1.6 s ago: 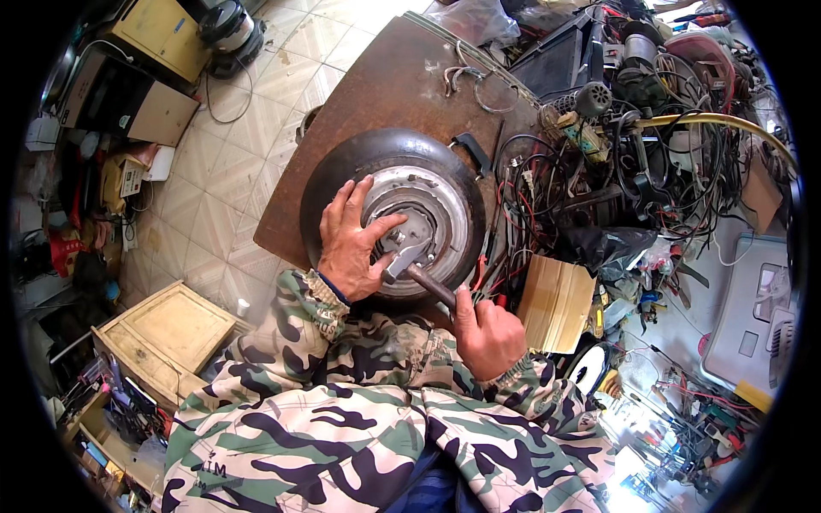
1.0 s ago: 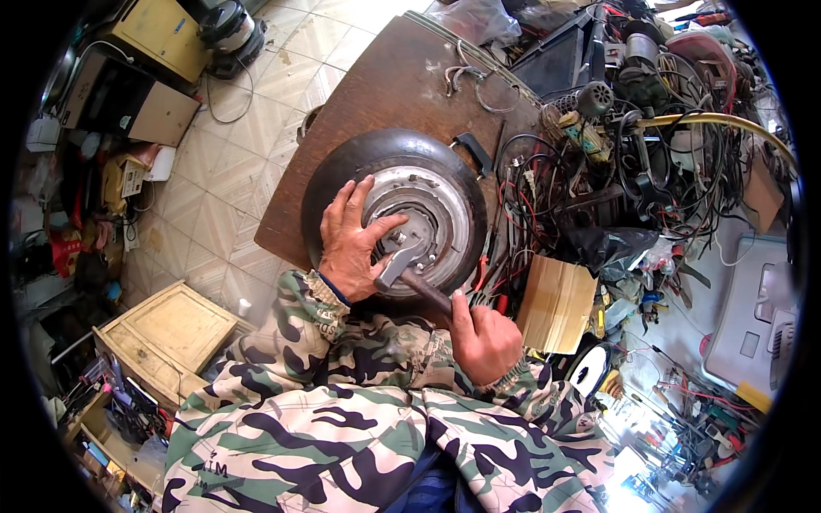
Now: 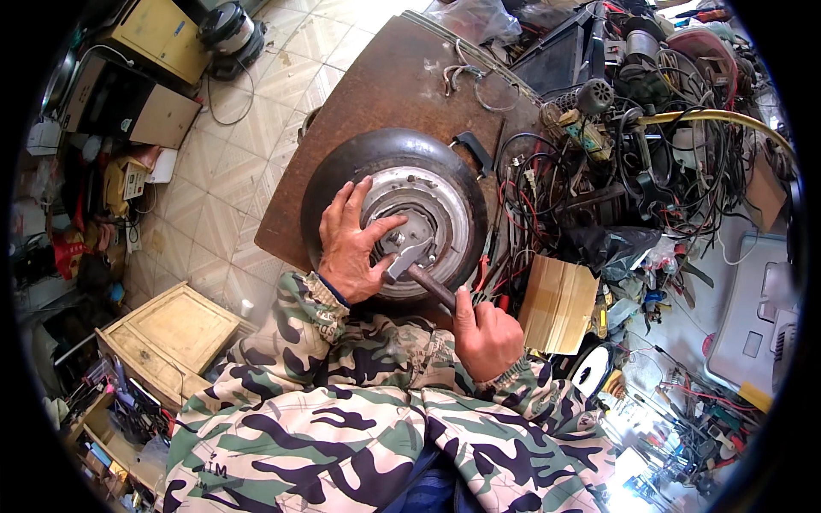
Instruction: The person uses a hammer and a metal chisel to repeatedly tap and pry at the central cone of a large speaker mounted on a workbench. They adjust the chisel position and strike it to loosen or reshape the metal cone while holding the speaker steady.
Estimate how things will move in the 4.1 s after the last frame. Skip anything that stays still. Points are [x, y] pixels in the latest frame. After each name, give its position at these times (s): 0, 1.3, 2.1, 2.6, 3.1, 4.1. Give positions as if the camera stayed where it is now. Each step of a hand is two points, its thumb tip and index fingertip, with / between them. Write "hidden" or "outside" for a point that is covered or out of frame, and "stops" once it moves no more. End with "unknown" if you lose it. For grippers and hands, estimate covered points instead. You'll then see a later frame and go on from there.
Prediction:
hammer with dark wooden handle: [430, 283] [435, 278] [471, 260] [466, 262] [462, 253] [449, 259]
left hand: [402, 258]/[400, 222] [388, 258]/[401, 221] [410, 281]/[398, 211] [428, 275]/[364, 212] [411, 272]/[363, 216] [428, 276]/[362, 217]
right hand: [468, 316]/[465, 285] [459, 317]/[467, 286] [482, 306]/[481, 288] [482, 308]/[479, 286] [483, 297]/[481, 274] [475, 303]/[470, 275]

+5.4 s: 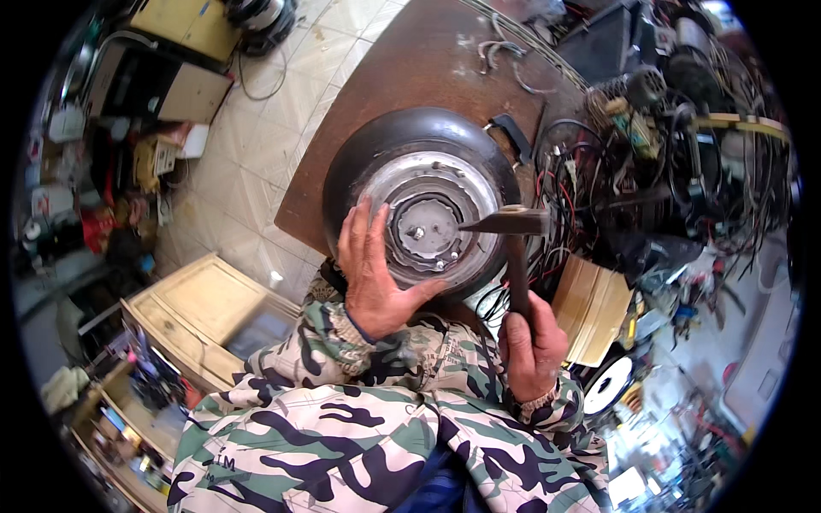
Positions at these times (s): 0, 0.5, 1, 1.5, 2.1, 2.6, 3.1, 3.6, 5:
hammer with dark wooden handle: [517, 259] [488, 330] [467, 334] [474, 331] [472, 341] [479, 340] [479, 336] [481, 329] [470, 336]
left hand: [436, 275]/[384, 203] [423, 256]/[479, 188] [480, 267]/[527, 235] [500, 276]/[539, 244] [508, 284]/[531, 281] [512, 290]/[529, 277] [511, 288]/[530, 284] [511, 283]/[527, 278] [507, 276]/[526, 274]
right hand: [508, 318]/[513, 292] [457, 352]/[456, 339] [433, 349]/[433, 338] [439, 336]/[446, 326] [442, 341]/[448, 333] [450, 341]/[455, 334] [450, 338]/[455, 330] [452, 331]/[456, 321] [442, 330]/[453, 325]

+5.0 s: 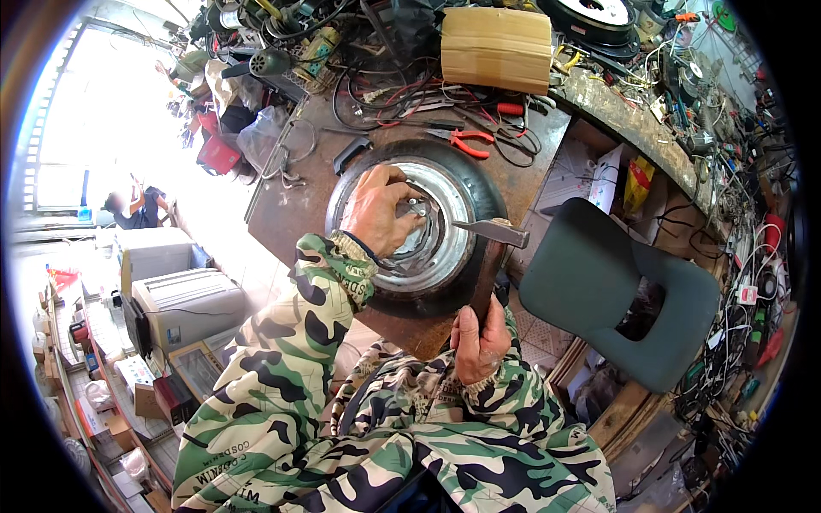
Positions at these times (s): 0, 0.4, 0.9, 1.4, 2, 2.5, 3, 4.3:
hammer with dark wooden handle: [489, 265] [461, 262] [472, 266] [458, 261] [526, 216] [511, 184] [480, 120] [493, 191]
round black pan-like speaker with silver center: [414, 227] [414, 227] [414, 227] [414, 227] [417, 225] [411, 231] [405, 208] [402, 178]
left hand: [415, 222]/[413, 198] [415, 221]/[413, 197] [416, 220]/[414, 196] [416, 219]/[413, 194] [344, 203]/[337, 193] [357, 252]/[335, 246] [399, 270]/[345, 229] [421, 251]/[415, 186]
right hand: [463, 308]/[470, 286] [453, 310]/[465, 290] [452, 310]/[463, 291] [452, 308]/[465, 286] [510, 245]/[516, 242] [498, 212]/[508, 214] [477, 153]/[480, 142] [502, 247]/[508, 197]

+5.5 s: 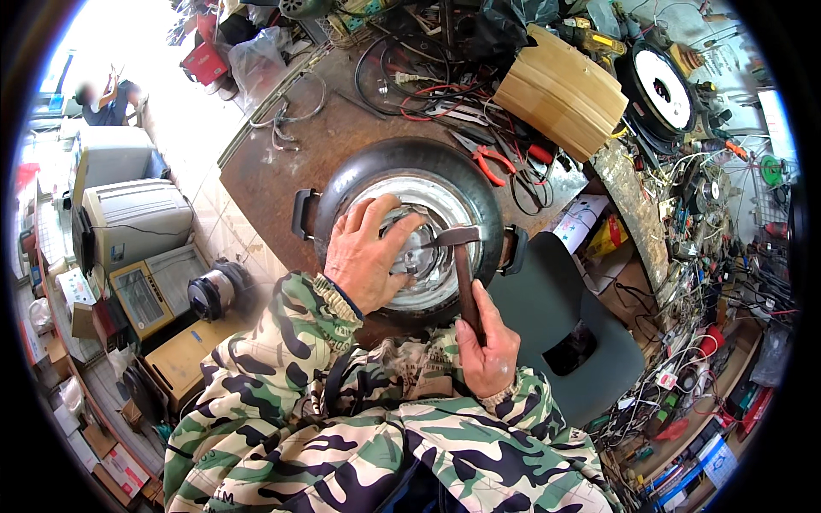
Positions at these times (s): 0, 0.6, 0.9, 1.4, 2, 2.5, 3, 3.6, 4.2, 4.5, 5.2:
hammer with dark wooden handle: [463, 272] [479, 270] [494, 279] [483, 264] [499, 254] [491, 253] [528, 203] [440, 119] [436, 124] stops
long screwdriver with black handle: hidden hidden hidden hidden hidden hidden hidden hidden [510, 133] [533, 264] [463, 278]
left hand: [404, 279]/[420, 219] [406, 277]/[423, 218] [407, 277]/[423, 216] [408, 276]/[424, 214] [410, 275]/[426, 215] [411, 277]/[427, 216] [414, 279]/[429, 217] [416, 282]/[432, 221] [412, 281]/[429, 220] [414, 275]/[432, 214] [421, 269]/[434, 209]
right hand: [464, 323]/[483, 282] [471, 324]/[494, 286] [471, 327]/[493, 289] [473, 313]/[499, 273] [483, 308]/[502, 267] [482, 308]/[501, 266] [527, 249]/[531, 213] [475, 135]/[475, 128] [523, 148]/[524, 128] [554, 283]/[562, 261] [444, 311]/[467, 300]

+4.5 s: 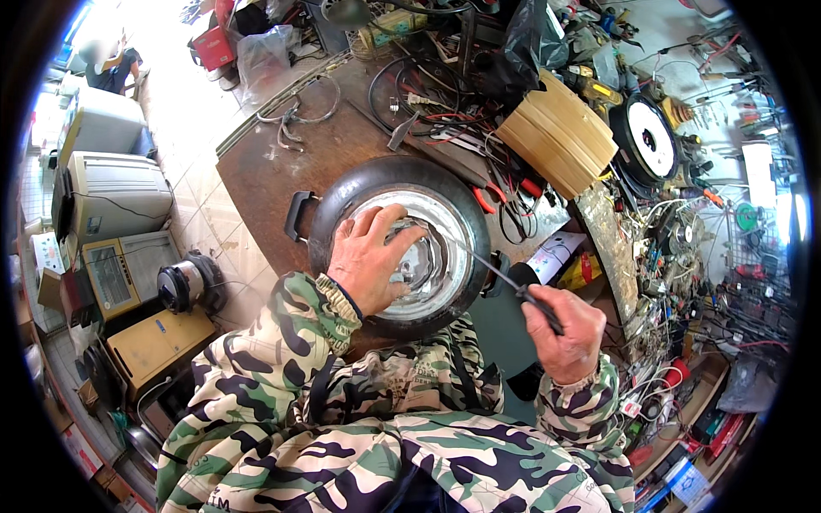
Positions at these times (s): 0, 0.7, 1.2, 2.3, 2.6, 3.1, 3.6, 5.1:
long screwdriver with black handle: [511, 283] [454, 288] [423, 285] [425, 285] [424, 285] [474, 282] [449, 281] [473, 275]
right hand: [528, 301]/[536, 282] [433, 316]/[455, 308] [361, 333]/[397, 343] [385, 327]/[406, 337] [392, 323]/[411, 334] [551, 301]/[507, 320] [436, 327]/[455, 337] [553, 291]/[516, 325]

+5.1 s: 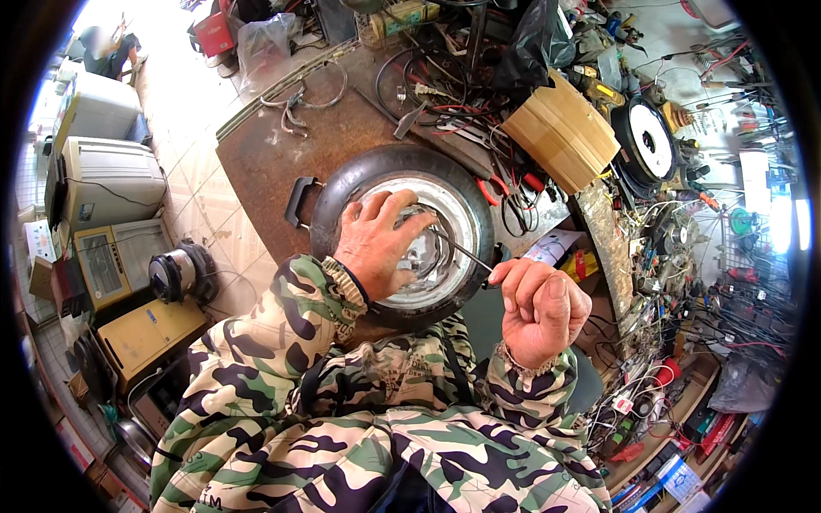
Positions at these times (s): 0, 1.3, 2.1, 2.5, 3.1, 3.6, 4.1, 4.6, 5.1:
hammer with dark wooden handle: [440, 141] [440, 141] [436, 134] [532, 131] [491, 260] [527, 268] [547, 273] [542, 242] [534, 237]
long screwdriver with black handle: [485, 267] [474, 141] hidden hidden hidden hidden hidden hidden hidden
thin metal chisel: [376, 108] [376, 108] [376, 108] [376, 108] [376, 108] [376, 108] [365, 115] [393, 243] [437, 236]
left hand: [405, 275]/[431, 219] [398, 282]/[422, 226] [398, 284]/[420, 225] [403, 274]/[427, 219] [405, 270]/[429, 214] [360, 166]/[361, 143] [350, 109]/[354, 98] [375, 260]/[377, 241] [423, 256]/[419, 245]
right hand: [563, 283]/[524, 316] [487, 154]/[501, 148] [441, 155]/[445, 171] [503, 214]/[489, 202] [476, 298]/[476, 302] [504, 306]/[500, 307] [519, 310]/[516, 314] [517, 287]/[510, 287] [507, 285]/[502, 286]

